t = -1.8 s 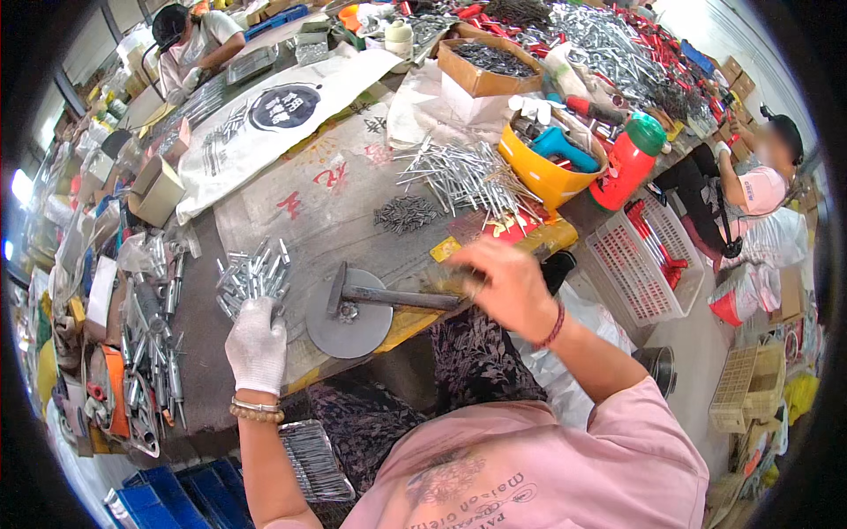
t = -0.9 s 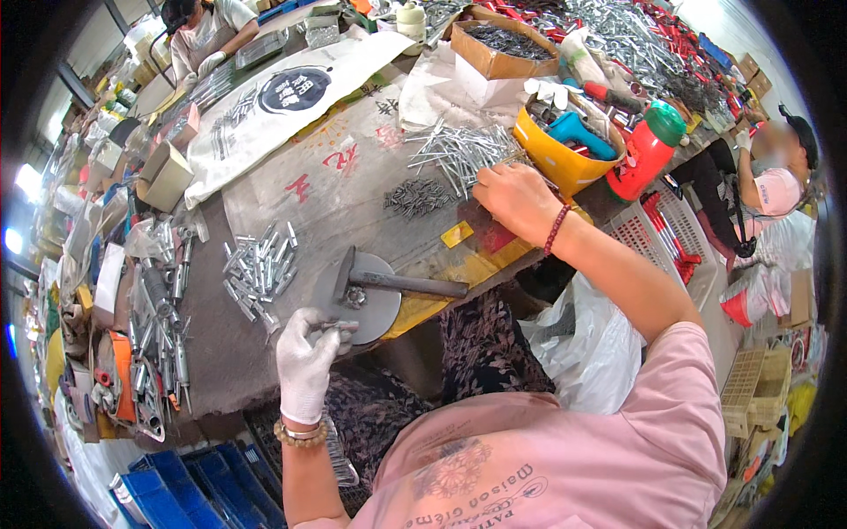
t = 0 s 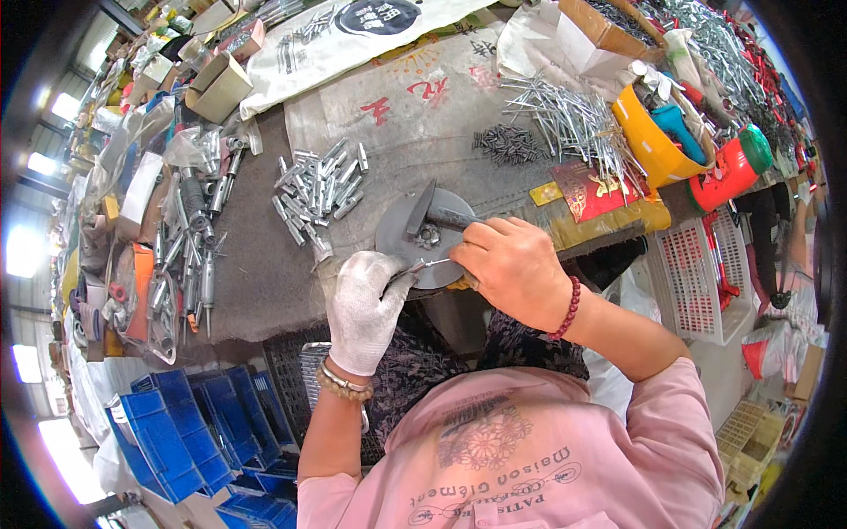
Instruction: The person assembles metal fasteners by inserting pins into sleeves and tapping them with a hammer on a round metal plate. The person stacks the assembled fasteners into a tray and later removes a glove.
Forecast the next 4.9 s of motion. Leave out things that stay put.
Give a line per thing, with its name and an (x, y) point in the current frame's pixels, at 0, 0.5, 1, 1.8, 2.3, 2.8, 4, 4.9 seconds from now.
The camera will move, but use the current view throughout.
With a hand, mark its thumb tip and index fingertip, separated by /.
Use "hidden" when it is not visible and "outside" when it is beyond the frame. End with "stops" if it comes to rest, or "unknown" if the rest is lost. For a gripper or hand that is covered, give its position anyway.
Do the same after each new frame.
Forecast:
small dark hammer: (461, 221) (461, 221) (461, 221) (461, 221) (461, 221) (461, 221) (509, 235) (507, 236)
silver metal sleeve: (408, 270) (411, 262) (408, 266) (354, 327) (394, 286) (430, 263) (449, 274) (433, 261)
thin silver metal rod: (442, 261) (440, 254) (431, 260) (393, 307) (435, 274) hidden (486, 268) (474, 256)
tiny dark pin: hidden hidden hidden hidden (523, 181) (439, 257) (457, 272) (441, 260)
left hand: (410, 279)/(405, 270) (409, 270)/(404, 262) (405, 274)/(401, 266) (352, 335)/(347, 327) (392, 295)/(386, 286) (423, 271)/(424, 264) (440, 283)/(440, 271) (430, 271)/(429, 260)
right hand: (473, 268)/(468, 264) (468, 263)/(461, 256) (458, 266)/(460, 262) (490, 200)/(482, 191) (536, 190)/(527, 178) (467, 258)/(447, 247) (525, 260)/(509, 222) (524, 256)/(499, 211)

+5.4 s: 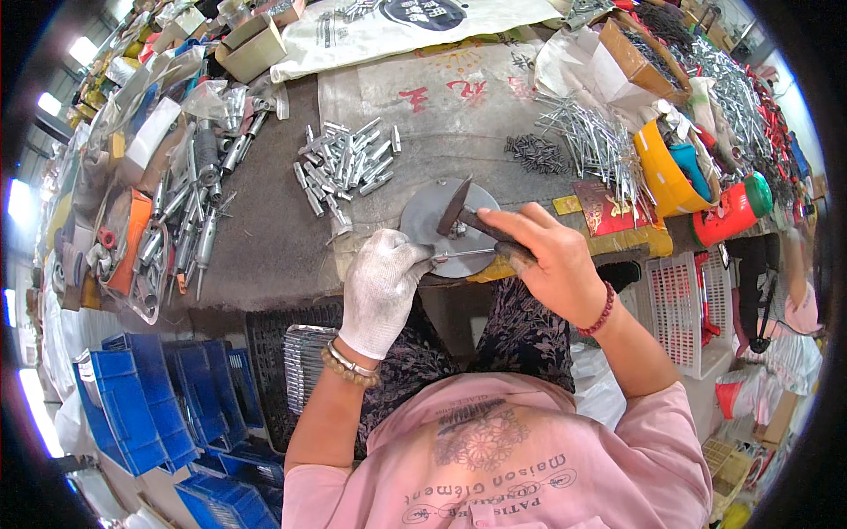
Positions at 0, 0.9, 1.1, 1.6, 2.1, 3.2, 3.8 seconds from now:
small dark hammer: (496, 230) (605, 217) stops
silver metal sleeve: (431, 259) (452, 253) (479, 238) (338, 295) hidden hidden hidden
thin silver metal rod: (471, 253) (473, 294) (495, 292) hidden hidden hidden hidden
silver metal sleeve: hidden hidden hidden hidden hidden (481, 154) (544, 218)
thin silver metal rod: hidden hidden hidden hidden hidden (711, 267) (685, 258)
left hand: (424, 267)/(428, 255) (452, 275)/(427, 231) (483, 264)/(461, 215) (348, 294)/(336, 286) (323, 286)/(314, 281) (487, 170)/(483, 132) (533, 225)/(541, 214)
right hand: (513, 256)/(486, 212) (486, 332)/(481, 305) (552, 310)/(544, 264) (610, 268)/(602, 233) (600, 265)/(592, 235) (704, 276)/(718, 266) (682, 294)/(693, 275)

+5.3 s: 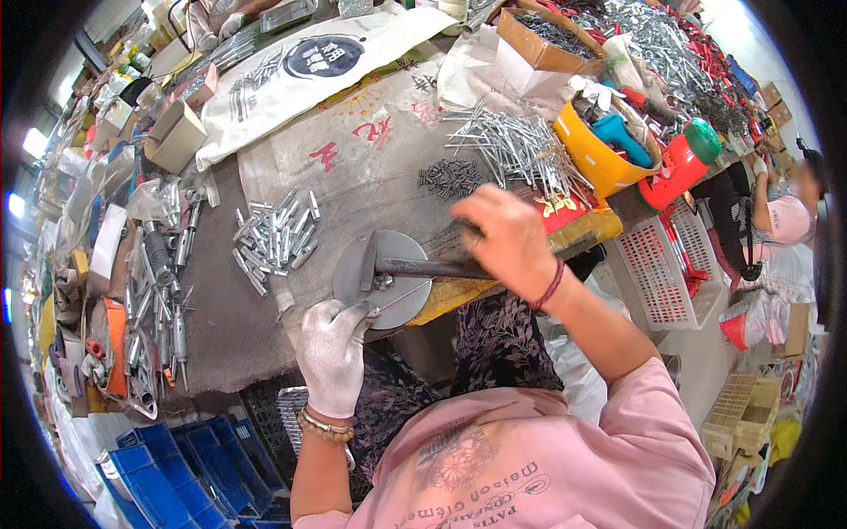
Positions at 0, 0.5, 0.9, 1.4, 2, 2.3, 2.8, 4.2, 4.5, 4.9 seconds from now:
small dark hammer: (423, 268) (423, 268) (423, 268) (423, 268) (421, 264) (430, 291) (418, 252) stops
silver metal sleeve: (367, 316) (370, 314) (375, 309) (371, 314) (372, 311) (372, 312) (375, 312) (309, 436) hidden hidden
tiny dark pin: hidden (469, 192) (390, 297) (373, 308) (380, 307) hidden hidden hidden hidden hidden
left hand: (365, 323)/(361, 311) (366, 324)/(362, 309) (369, 320)/(367, 307) (367, 320)/(365, 309) (371, 319)/(368, 304) (372, 319)/(367, 307) (372, 320)/(367, 308) (317, 432)/(303, 431) (311, 427)/(297, 429) (246, 427)/(244, 424)
right hand: (465, 232)/(458, 217) (477, 205)/(475, 189) (408, 301)/(399, 291) (396, 311)/(390, 305) (447, 285)/(414, 252) (457, 305)/(411, 293) (444, 314)/(428, 302) (461, 286)/(436, 262) (461, 286)/(438, 262) (448, 307)/(420, 289)

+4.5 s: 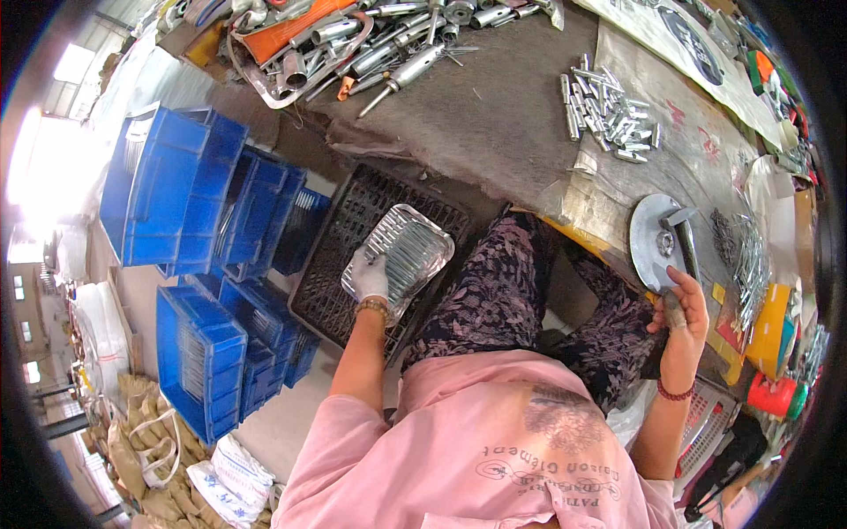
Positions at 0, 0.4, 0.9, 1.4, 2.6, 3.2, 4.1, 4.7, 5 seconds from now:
silver metal sleeve: hidden hidden hidden (607, 153) (620, 244) (619, 244) (615, 251) stops
thin silver metal rod: hidden hidden hidden hidden (650, 269) (638, 257) (642, 269) (641, 270) (634, 272)
left hand: (380, 258)/(363, 245) (347, 205)/(344, 200) (606, 151)/(612, 141) (608, 165)/(608, 146) (616, 252)/(620, 241) (611, 250)/(620, 240) (608, 254)/(615, 246) stops
right hand: (666, 303)/(670, 271) (648, 306)/(650, 273) (648, 331)/(660, 302) (728, 312)/(745, 306) (655, 295)/(662, 289) (648, 287)/(654, 282) (707, 263)/(714, 257) (694, 250)/(705, 246) (673, 263)/(683, 250)

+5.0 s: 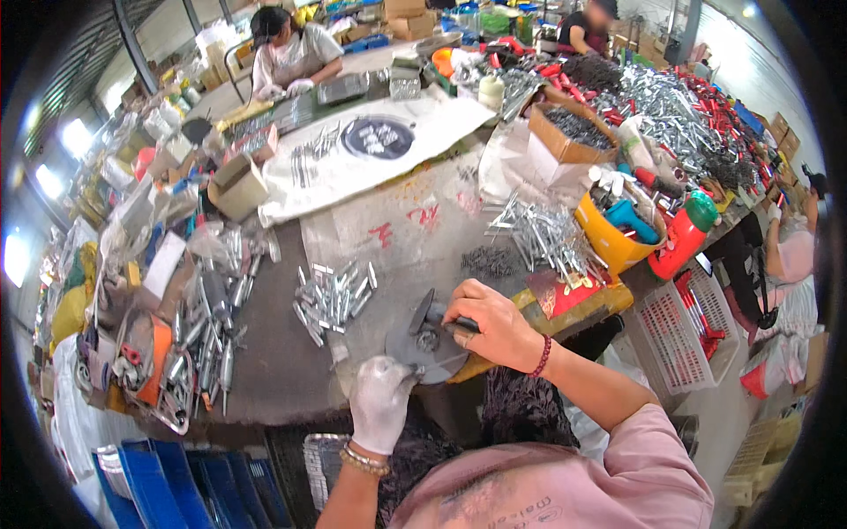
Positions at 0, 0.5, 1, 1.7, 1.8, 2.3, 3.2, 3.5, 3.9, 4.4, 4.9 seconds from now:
small dark hammer: (445, 313) (445, 313) (445, 313) (463, 317) (466, 323) (466, 356) (462, 325) stops
silver metal sleeve: (413, 374) (419, 369) (418, 368) (418, 367) (417, 368) (416, 368) (421, 361) (428, 373) (363, 402) (326, 482) hidden
thin silver metal rod: (439, 366) hidden hidden (450, 356) (450, 356) (437, 361) (447, 381) (449, 400) (393, 433) hidden hidden
tiny dark pin: (443, 324) (423, 363) (422, 363) (425, 364) (423, 364) hidden hidden hidden hidden hidden hidden
left hand: (414, 376)/(408, 373) (414, 376)/(412, 370) (416, 376)/(413, 369) (418, 376)/(415, 367) (415, 377)/(414, 366) (415, 378)/(411, 370) (411, 378)/(407, 362) (428, 395)/(404, 363) (375, 419)/(340, 397) (332, 479)/(315, 478) (328, 477)/(312, 477)
right hand: (456, 335)/(452, 321) (442, 369)/(433, 359) (442, 368)/(429, 356) (475, 339)/(453, 312) (481, 342)/(460, 309) (485, 373)/(452, 348) (468, 397)/(466, 382) (463, 424)/(457, 407) (475, 388)/(452, 360) (488, 347)/(467, 326) (491, 347)/(470, 329)

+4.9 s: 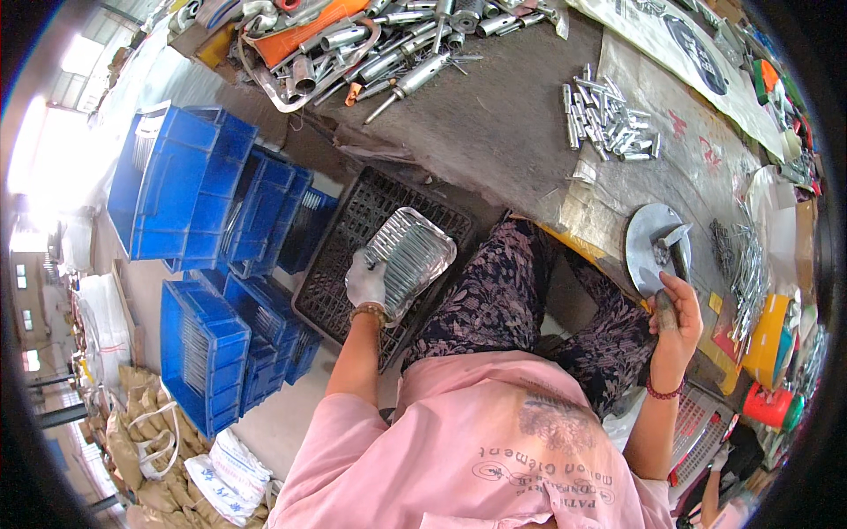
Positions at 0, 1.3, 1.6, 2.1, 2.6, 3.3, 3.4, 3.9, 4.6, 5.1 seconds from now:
silver metal sleeve: hidden hidden hidden hidden hidden (610, 204) (614, 230) (627, 256) (619, 255) (616, 255)
thin silver metal rod: hidden hidden hidden hidden hidden hidden hidden (657, 280) (645, 276) (640, 270)
left hand: (377, 265)/(361, 253) (394, 243)/(374, 231) (395, 240)/(377, 228) (366, 222)/(350, 215) (558, 137)/(540, 93) (608, 213)/(612, 190) (609, 239)/(613, 221) (615, 255)/(622, 249) (611, 261)/(617, 250) (609, 260)/(613, 253)
right hand: (662, 306)/(665, 275) (656, 304)/(660, 278) (651, 305)/(654, 282) (633, 302)/(638, 276) (645, 330)/(655, 301) (733, 288)/(734, 270) (728, 295)/(730, 280) (664, 309)/(671, 295) (662, 300)/(662, 297) (658, 290)/(658, 286)

